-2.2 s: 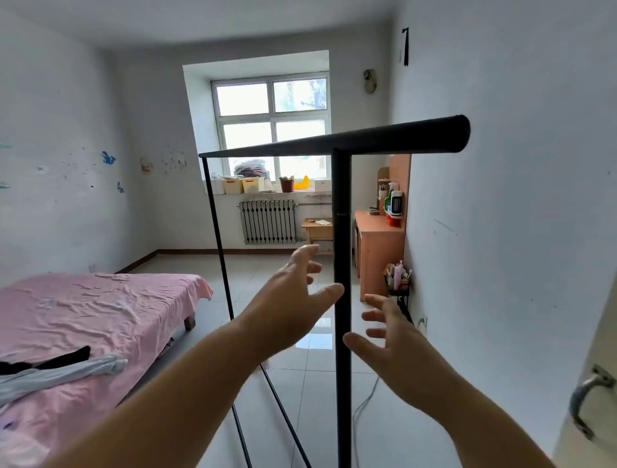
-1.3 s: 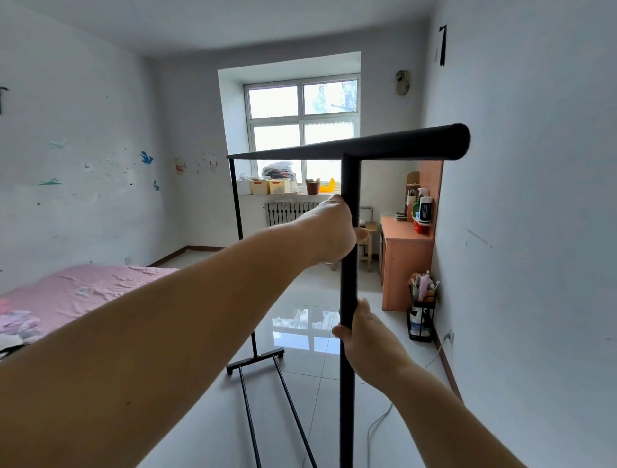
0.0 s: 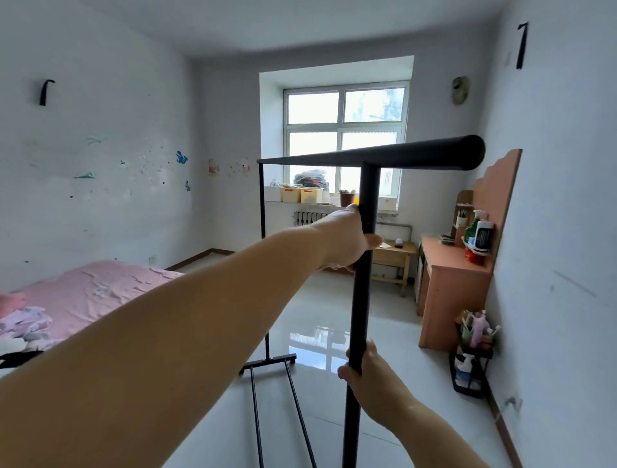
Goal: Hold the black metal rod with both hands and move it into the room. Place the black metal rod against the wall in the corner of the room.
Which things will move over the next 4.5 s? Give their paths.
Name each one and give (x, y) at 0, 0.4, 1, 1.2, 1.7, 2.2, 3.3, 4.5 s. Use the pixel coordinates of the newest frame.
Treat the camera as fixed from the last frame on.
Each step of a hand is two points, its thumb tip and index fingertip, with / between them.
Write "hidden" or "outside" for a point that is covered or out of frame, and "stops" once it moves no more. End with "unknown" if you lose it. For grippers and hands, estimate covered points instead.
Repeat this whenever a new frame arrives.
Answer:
black metal clothes rack: (362, 294) (335, 263) (296, 231) (291, 225) (289, 215) (294, 208) (300, 195) (311, 188)
left hand: (382, 235)/(366, 228) (348, 218)/(337, 210) (302, 199)/(299, 197) (296, 196)/(293, 196) (294, 189)/(291, 188) (298, 185)/(296, 184) (303, 179)/(300, 178) (315, 175)/(312, 175)
right hand: (341, 369)/(349, 357) (332, 312)/(324, 315) (299, 269)/(290, 274) (298, 259)/(286, 265) (293, 242)/(286, 246) (298, 230)/(292, 234) (297, 214)/(298, 211) (309, 201)/(310, 202)

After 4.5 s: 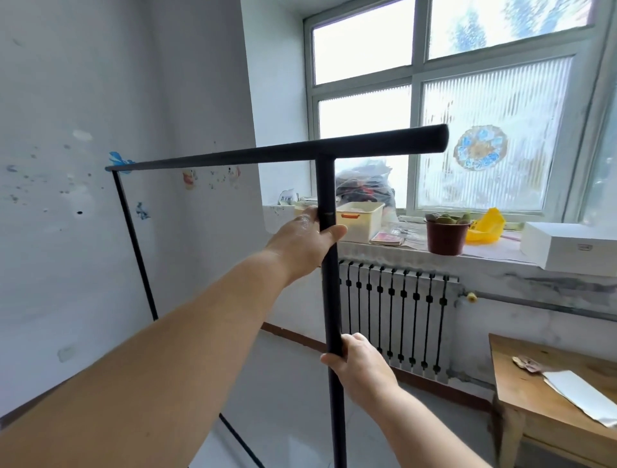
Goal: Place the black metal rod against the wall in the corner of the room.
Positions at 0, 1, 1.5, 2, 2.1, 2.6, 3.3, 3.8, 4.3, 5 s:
black metal clothes rack: (331, 290) (341, 224) (324, 213) (304, 207) (301, 206) (285, 202) (269, 199) (259, 197) (248, 196) (248, 193)
left hand: (347, 224)/(336, 216) (349, 187)/(342, 187) (329, 181)/(322, 183) (307, 180)/(301, 181) (304, 179)/(297, 181) (287, 178)/(279, 180) (271, 177)/(263, 177) (260, 176)/(253, 178) (249, 176)/(243, 178) (249, 175)/(243, 176)
right hand: (322, 351)/(329, 353) (338, 258)/(339, 258) (324, 241)/(326, 241) (302, 230)/(304, 230) (300, 229)/(301, 229) (285, 223)/(286, 223) (270, 217)/(271, 217) (259, 214)/(261, 214) (249, 212)/(251, 212) (248, 211)/(252, 209)

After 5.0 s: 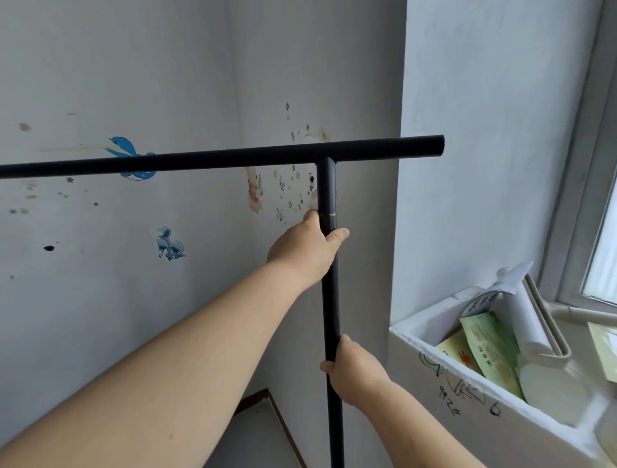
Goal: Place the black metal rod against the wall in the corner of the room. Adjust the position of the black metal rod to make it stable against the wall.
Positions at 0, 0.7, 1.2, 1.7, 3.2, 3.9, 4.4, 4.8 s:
black metal clothes rack: (331, 297) (336, 330) (338, 322) (336, 326) (302, 318) (245, 304) (237, 283) (233, 261)
left hand: (344, 224)/(322, 221) (340, 266)/(320, 268) (263, 160)/(250, 147) (230, 154)/(196, 161) (182, 171)/(152, 159) (129, 168)/(96, 159) (136, 175)/(110, 159) (155, 173)/(127, 158)
right hand: (324, 360)/(338, 356) (331, 395)/(341, 388) (332, 398)/(342, 391) (330, 411)/(341, 406) (303, 412)/(309, 396) (257, 383)/(258, 367) (242, 349)/(251, 336) (252, 333)/(240, 326)

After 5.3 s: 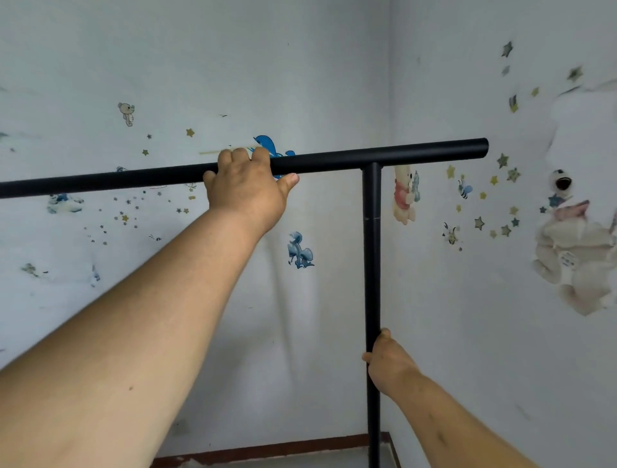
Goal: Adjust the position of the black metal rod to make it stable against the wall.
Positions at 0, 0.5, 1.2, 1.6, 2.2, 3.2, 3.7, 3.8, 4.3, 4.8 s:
black metal clothes rack: (372, 285) (357, 261) (337, 237) (330, 230) (329, 229) (330, 232) outside stops
left hand: (292, 170)/(260, 160) (292, 175)/(271, 162) (286, 177)/(272, 161) (278, 180)/(269, 160) (274, 187)/(268, 161) (277, 198)/(269, 167) (247, 291)/(236, 273) (235, 304)/(223, 287) (128, 371)/(114, 359) outside
right hand: (391, 381)/(363, 362) (355, 320)/(366, 306) (339, 282)/(345, 280) (332, 276)/(336, 270) (332, 276)/(335, 271) (323, 284)/(334, 280) (297, 291)/(301, 281) (288, 301)/(289, 293) (208, 337)/(211, 330) (119, 367)/(122, 360)

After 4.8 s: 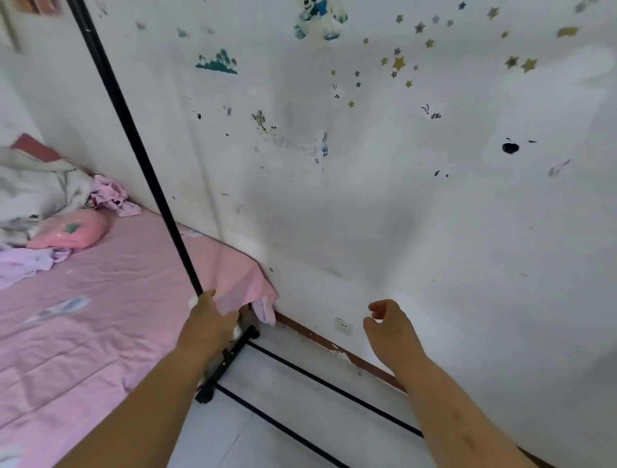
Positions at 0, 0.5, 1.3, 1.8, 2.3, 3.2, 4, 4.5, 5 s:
black metal clothes rack: (164, 210) (164, 210) (156, 187) (167, 196) (201, 188) (221, 181) (231, 184) (230, 190) (230, 200)
left hand: (238, 310)/(214, 290) (188, 257)/(156, 250) (186, 200)/(179, 207) (180, 204)/(172, 210) (206, 196)/(204, 201) (231, 200)/(228, 197) (243, 207)/(237, 200) (246, 216)/(238, 217) (263, 236)/(259, 239)
right hand: (370, 318)/(370, 304) (295, 254)/(296, 246) (278, 230)/(280, 227) (270, 229)/(273, 227) (285, 239)/(284, 240) (298, 263)/(293, 262) (302, 264)/(297, 264) (317, 266)/(311, 265) (327, 272)/(321, 270)

